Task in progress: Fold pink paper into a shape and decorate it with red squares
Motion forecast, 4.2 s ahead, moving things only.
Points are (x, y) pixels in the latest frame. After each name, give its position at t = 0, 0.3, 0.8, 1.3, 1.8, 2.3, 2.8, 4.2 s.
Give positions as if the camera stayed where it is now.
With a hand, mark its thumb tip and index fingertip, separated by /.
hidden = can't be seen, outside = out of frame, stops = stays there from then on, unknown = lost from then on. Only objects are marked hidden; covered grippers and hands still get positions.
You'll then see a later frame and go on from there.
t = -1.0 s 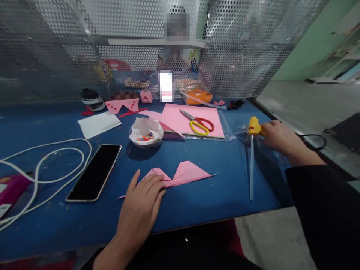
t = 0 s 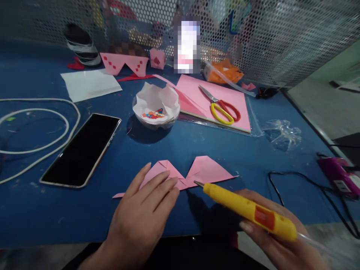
yellow hot glue gun: (250, 211) (243, 215) (235, 226) (231, 226) (232, 226) (233, 227) (234, 227) (266, 227)
left hand: (171, 196)/(180, 192) (172, 201)/(183, 192) (170, 212)/(183, 197) (172, 212)/(183, 196) (170, 212)/(183, 196) (175, 212)/(183, 196) (175, 212)/(184, 197) (170, 214)/(181, 197)
right hand: (240, 218)/(231, 208) (231, 223)/(229, 213) (226, 227)/(226, 223) (223, 231)/(224, 226) (222, 230)/(225, 224) (224, 229)/(226, 228) (223, 225)/(228, 226) (251, 228)/(251, 226)

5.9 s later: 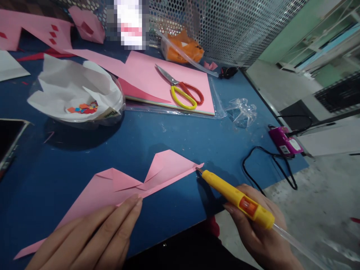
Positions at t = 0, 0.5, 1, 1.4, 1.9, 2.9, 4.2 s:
yellow hot glue gun: (239, 200) (240, 200) (286, 228) (206, 265) outside outside outside
folded pink paper shape: hidden hidden hidden (138, 192) (128, 196) (121, 198) (123, 198)
right hand: (229, 201)/(231, 204) (228, 200)/(231, 202) (257, 229)/(245, 215) outside/(193, 251) outside/(132, 263) outside/(127, 263) outside/(131, 265)

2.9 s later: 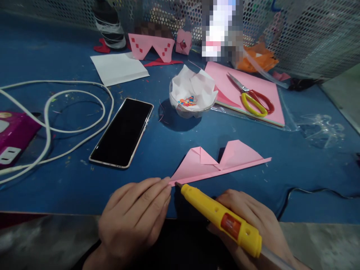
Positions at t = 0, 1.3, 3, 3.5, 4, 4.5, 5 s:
yellow hot glue gun: (221, 218) (223, 218) (299, 196) (356, 123) (342, 119) (355, 125) (355, 125)
folded pink paper shape: (215, 167) (215, 167) (212, 166) (210, 163) (208, 161) (224, 164) (220, 166)
right hand: (215, 219)/(216, 215) (218, 220)/(219, 218) (284, 207)/(268, 205) (352, 131)/(354, 126) outside/(349, 120) (253, 172)/(244, 169) (233, 165)/(227, 169)

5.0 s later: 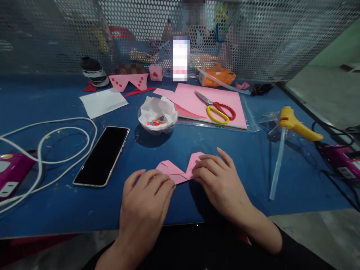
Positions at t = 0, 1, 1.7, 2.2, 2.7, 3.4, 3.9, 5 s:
left hand: (171, 182)/(178, 186) (181, 190)/(186, 181) (177, 197)/(190, 179) (176, 201)/(189, 182) (177, 196)/(191, 178) (184, 195)/(188, 180) (178, 203)/(176, 183) (150, 212)/(145, 191)
right hand: (197, 173)/(193, 176) (204, 179)/(197, 180) (195, 213)/(195, 179) (204, 203)/(206, 172) (214, 193)/(226, 165) (191, 215)/(190, 181) (186, 215)/(184, 183) (188, 211)/(183, 182)

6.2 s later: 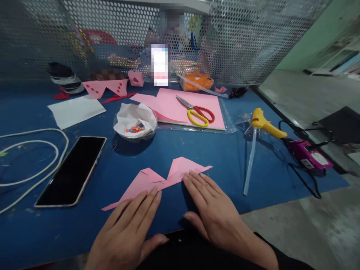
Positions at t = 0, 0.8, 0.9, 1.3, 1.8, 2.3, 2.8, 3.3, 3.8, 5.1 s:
folded pink paper shape: (165, 181) (165, 181) (165, 179) (164, 177) (164, 175) stops
left hand: (163, 228)/(160, 197) (106, 221)/(136, 197) (109, 217)/(137, 196) (164, 214)/(165, 186) (164, 209)/(164, 181) (164, 205)/(167, 179) (164, 206)/(167, 179) (165, 207)/(167, 179) (166, 203)/(168, 178) (164, 204)/(167, 180)
right hand: (183, 211)/(182, 180) (211, 179)/(198, 172) (210, 176)/(197, 171) (204, 176)/(197, 173) (173, 214)/(169, 184) (188, 199)/(195, 170) (190, 203)/(191, 173) (211, 177)/(207, 164) (200, 165)/(202, 166) (205, 165)/(204, 167)

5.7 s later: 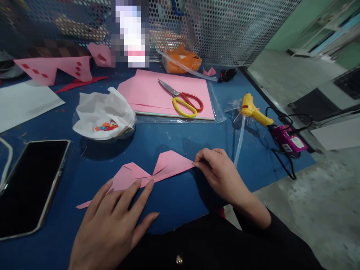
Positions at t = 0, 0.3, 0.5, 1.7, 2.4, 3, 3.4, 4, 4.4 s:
left hand: (151, 208)/(153, 183) (151, 209)/(152, 183) (152, 208)/(153, 183) (153, 211)/(149, 186) (113, 230)/(109, 204) (156, 229)/(153, 197) (161, 224)/(160, 192) (158, 220)/(159, 192) (162, 221)/(159, 189)
right hand: (197, 160)/(196, 165) (196, 163)/(196, 158) (200, 161)/(199, 154) (157, 235)/(154, 192) (153, 225)/(146, 191) (158, 221)/(152, 189) (184, 198)/(186, 169) (161, 226)/(160, 184) (185, 195)/(195, 163)

